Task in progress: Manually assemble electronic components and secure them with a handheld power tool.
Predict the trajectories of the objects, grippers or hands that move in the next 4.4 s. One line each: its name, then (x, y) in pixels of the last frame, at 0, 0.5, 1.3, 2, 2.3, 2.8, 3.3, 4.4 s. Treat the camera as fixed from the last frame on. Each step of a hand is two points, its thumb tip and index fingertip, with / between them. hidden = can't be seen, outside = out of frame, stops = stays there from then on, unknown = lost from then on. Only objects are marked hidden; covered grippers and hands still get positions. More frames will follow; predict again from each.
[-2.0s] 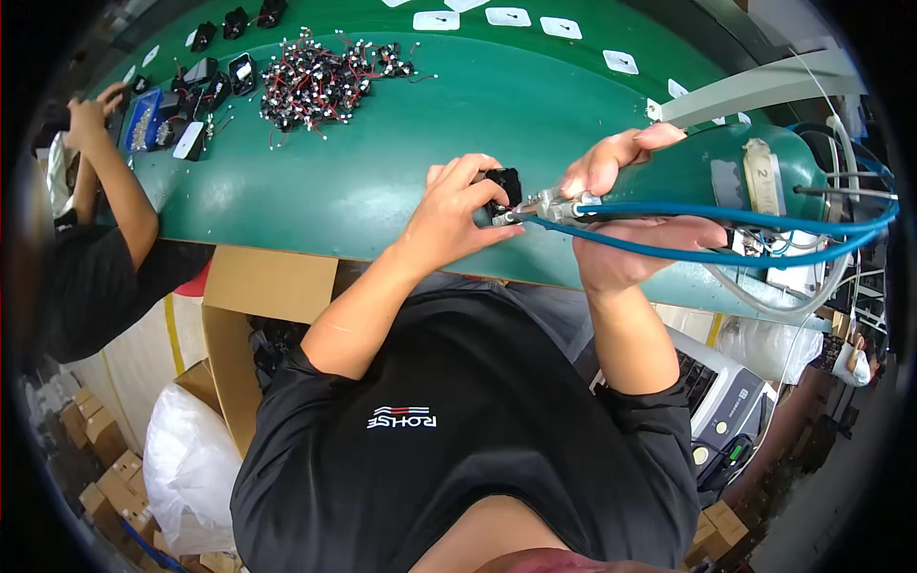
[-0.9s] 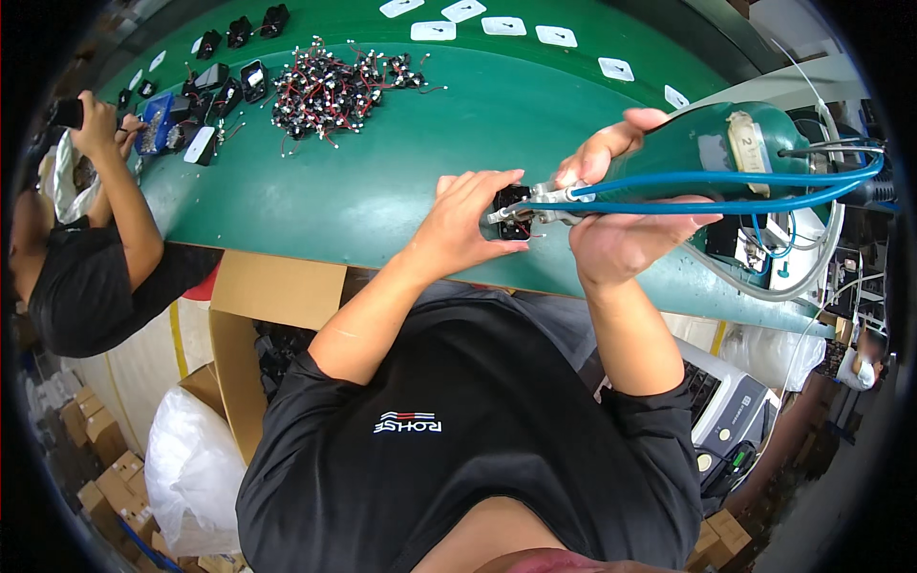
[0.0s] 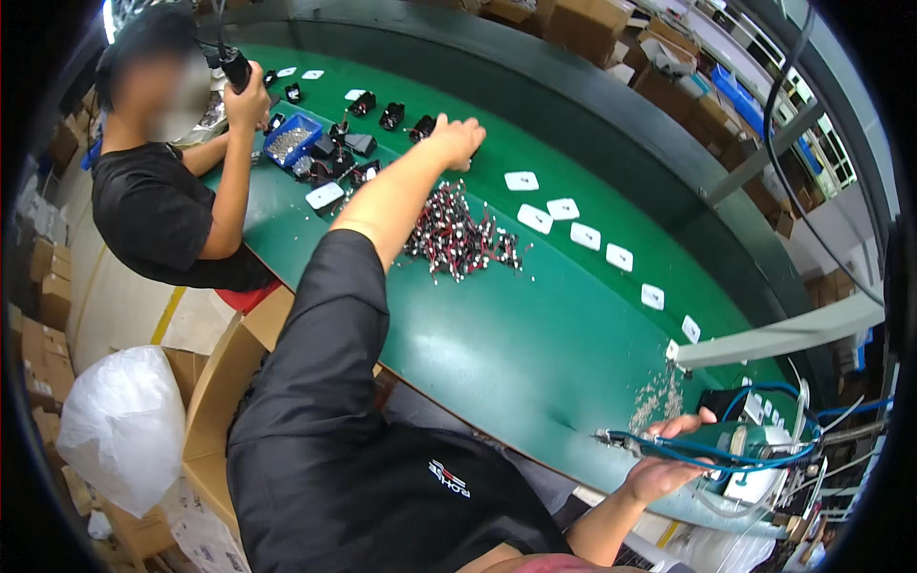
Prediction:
green power screwdriver: (724, 447) (756, 391) hidden hidden hidden hidden hidden (765, 394)
black plastic housing: (463, 158) (423, 123) stops
bunch of black plastic housings: hidden hidden (323, 434) (317, 428) (321, 428) (321, 433) (316, 434) (384, 245)
left hand: (462, 167)/(481, 137) (320, 326)/(320, 319) (292, 437)/(275, 435) (288, 438)/(297, 449) (294, 437)/(300, 437) (292, 424)/(303, 439) (286, 425)/(293, 432) (380, 243)/(352, 218)
right hand: (714, 470)/(707, 404) (784, 423)/(788, 371) (348, 428)/(353, 396) (316, 384)/(352, 369) (310, 390)/(344, 378) (301, 408)/(340, 395) (303, 421)/(320, 415) (408, 246)/(426, 209)

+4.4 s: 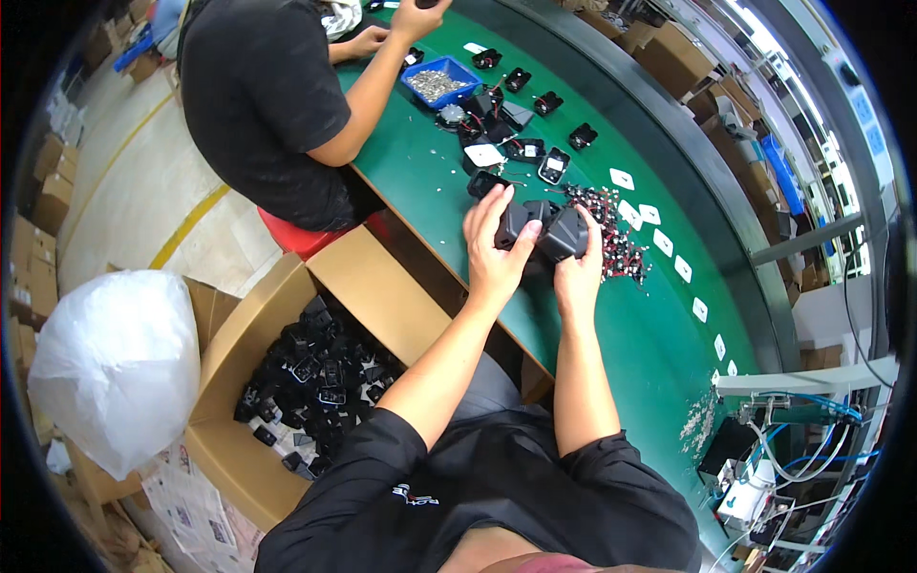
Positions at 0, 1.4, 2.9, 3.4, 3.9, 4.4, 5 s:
bunch of black plastic housings: (533, 229) (513, 216) stops
black plastic housing: hidden (610, 336) (598, 360) (607, 353) (621, 387) (625, 389) (625, 394)
small wired circuit board: hidden hidden (644, 308) (639, 303) (648, 382) (653, 387) (633, 399)
left hand: (534, 226)/(508, 192) (456, 180)/(441, 160) (594, 380)/(621, 331) (593, 375)/(626, 330) (599, 411)/(642, 365) (606, 410)/(642, 369) (604, 412)/(642, 376)
right hand: (553, 236)/(575, 206) (594, 339)/(620, 305) (658, 317)/(663, 311) (643, 312)/(640, 293) (666, 393)/(670, 373) (650, 393)/(653, 392) (628, 410)/(634, 407)

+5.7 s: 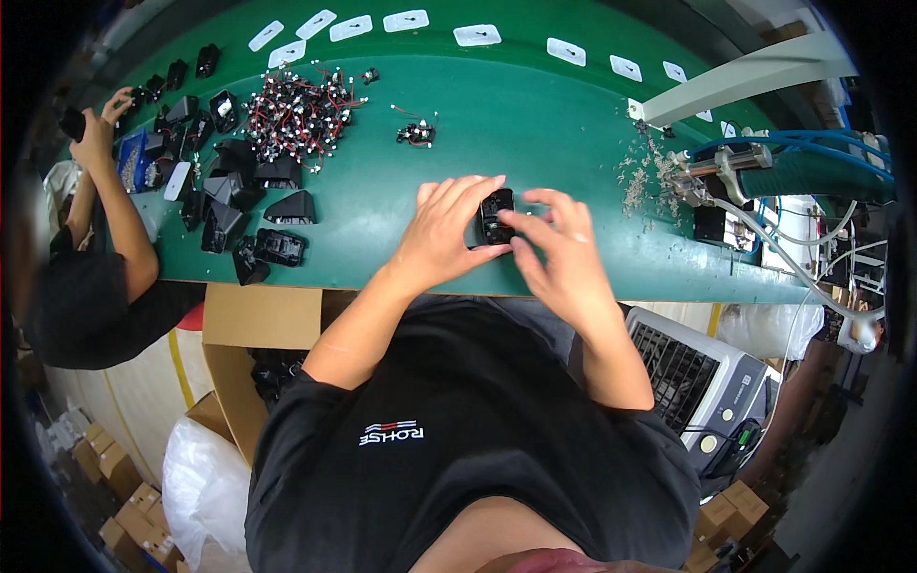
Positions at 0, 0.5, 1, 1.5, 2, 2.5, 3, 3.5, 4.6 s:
green power screwdriver: (795, 175) (762, 149) (709, 190) (688, 195) (688, 178) (732, 175) (679, 169) (685, 170) (676, 168)
left hand: (495, 249)/(501, 186) (500, 246)/(491, 220) (504, 248)/(494, 221) (504, 249)/(494, 224) (500, 249)/(496, 212) (499, 250)/(498, 178) (502, 253)/(498, 188) stops
right hand: (525, 239)/(515, 217) (824, 161)/(770, 83) (769, 279)/(655, 107) (750, 281)/(638, 123) (731, 253)/(615, 125) (794, 303)/(702, 101) (739, 257)/(616, 105) (741, 266)/(625, 105) (732, 264)/(613, 107)

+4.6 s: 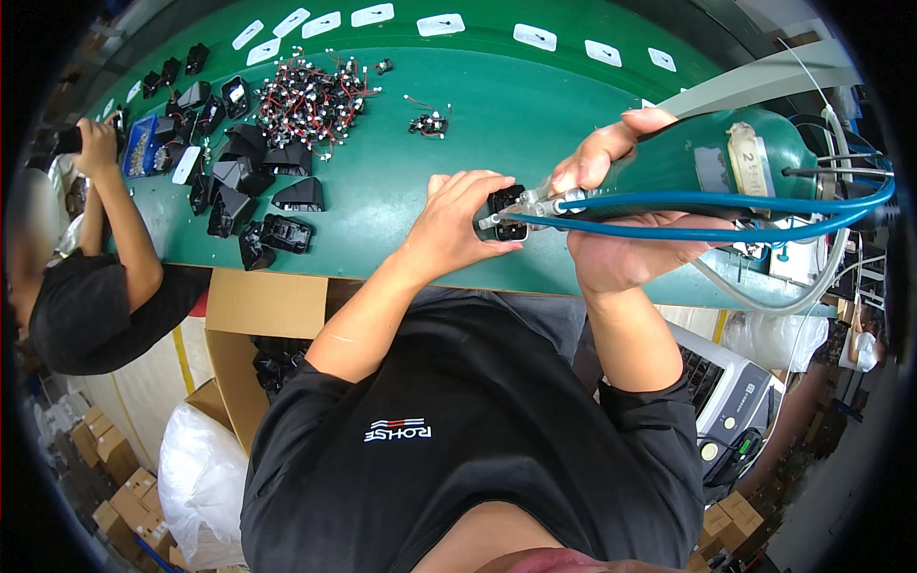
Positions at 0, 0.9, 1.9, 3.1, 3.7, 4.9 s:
green power screwdriver: (688, 165) (781, 191) (788, 106) stops
black plastic housing: (509, 212) (412, 22) (351, 9) stops
black plastic housing: (287, 233) (287, 233) (287, 233) (504, 211) (504, 205) (510, 221)
small wired circuit board: (428, 125) (428, 125) (438, 116) (570, 213) (569, 237) (512, 226)
left hand: (512, 249)/(509, 183) (404, 56)/(414, 7) (265, 240)/(235, 226) (512, 238)/(508, 175) (510, 237)/(504, 167) (507, 240)/(517, 183)
right hand: (743, 261)/(626, 100) (847, 245)/(786, 122) (451, 115)/(430, 94) (536, 204)/(570, 218) (573, 249)/(584, 217) (525, 242)/(518, 226)

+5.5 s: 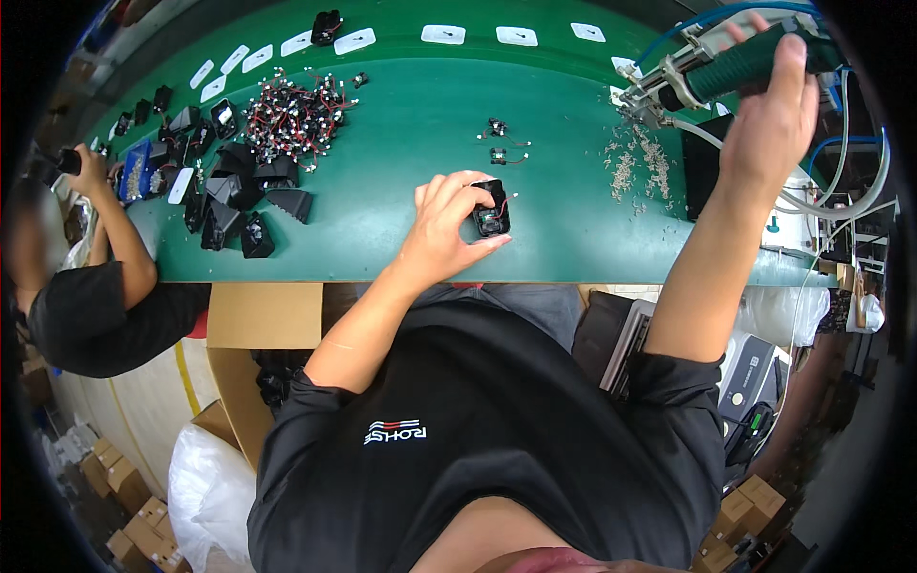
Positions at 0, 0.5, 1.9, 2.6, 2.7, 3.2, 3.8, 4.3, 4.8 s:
green power screwdriver: (731, 69) (691, 135) (699, 139) (642, 136) (640, 139) (829, 184) (762, 58) stops
black plastic housing: (490, 209) (491, 210) (490, 212) (493, 215) (493, 213) (416, 97) (316, 37) stops
small wired circuit board: (360, 79) (360, 79) (360, 79) (360, 79) (360, 79) (360, 79) (360, 79) (379, 69) (445, 158)
left hand: (499, 241)/(490, 203) (503, 239)/(487, 214) (500, 242)/(492, 194) (500, 247)/(498, 173) (500, 248)/(495, 171) (420, 128)/(419, 63) (294, 69)/(284, 22) (307, 271)/(273, 256) (332, 225)/(297, 182)
right hand: (793, 51)/(774, 40) (796, 216)/(671, 60) (791, 239)/(658, 65) (726, 210)/(591, 80) (720, 218)/(589, 89) (885, 311)/(831, 97) (775, 221)/(814, 197) (381, 75)/(379, 70) (459, 160)/(452, 154)

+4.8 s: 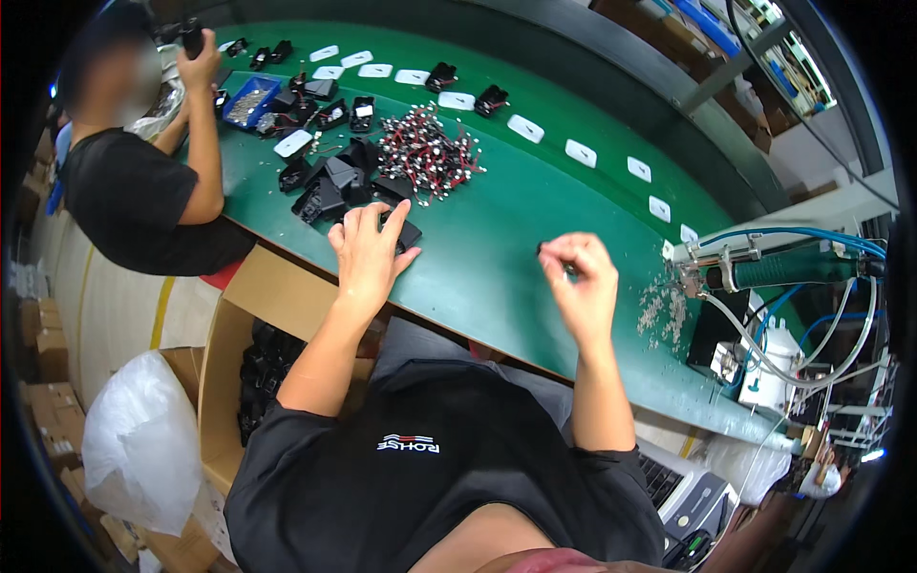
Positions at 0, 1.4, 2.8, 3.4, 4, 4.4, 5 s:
green power screwdriver: (785, 269) (785, 269) (749, 290) (695, 302) (692, 304) (725, 317) (696, 290)
black plastic housing: (401, 232) (528, 344) (554, 306) stops
small wired circuit board: (546, 251) (536, 361) (552, 314) hidden hidden hidden hidden
left hand: (410, 256)/(404, 204) (507, 374)/(543, 303) (546, 336)/(547, 305) (543, 337)/(545, 310) (544, 337)/(545, 310) (543, 335)/(560, 288) (543, 339)/(562, 289)
right hand: (548, 256)/(547, 249) (527, 358)/(538, 341) (804, 342)/(757, 245) (734, 378)/(687, 261) (728, 372)/(678, 269) (786, 398)/(751, 255) (725, 350)/(668, 247)

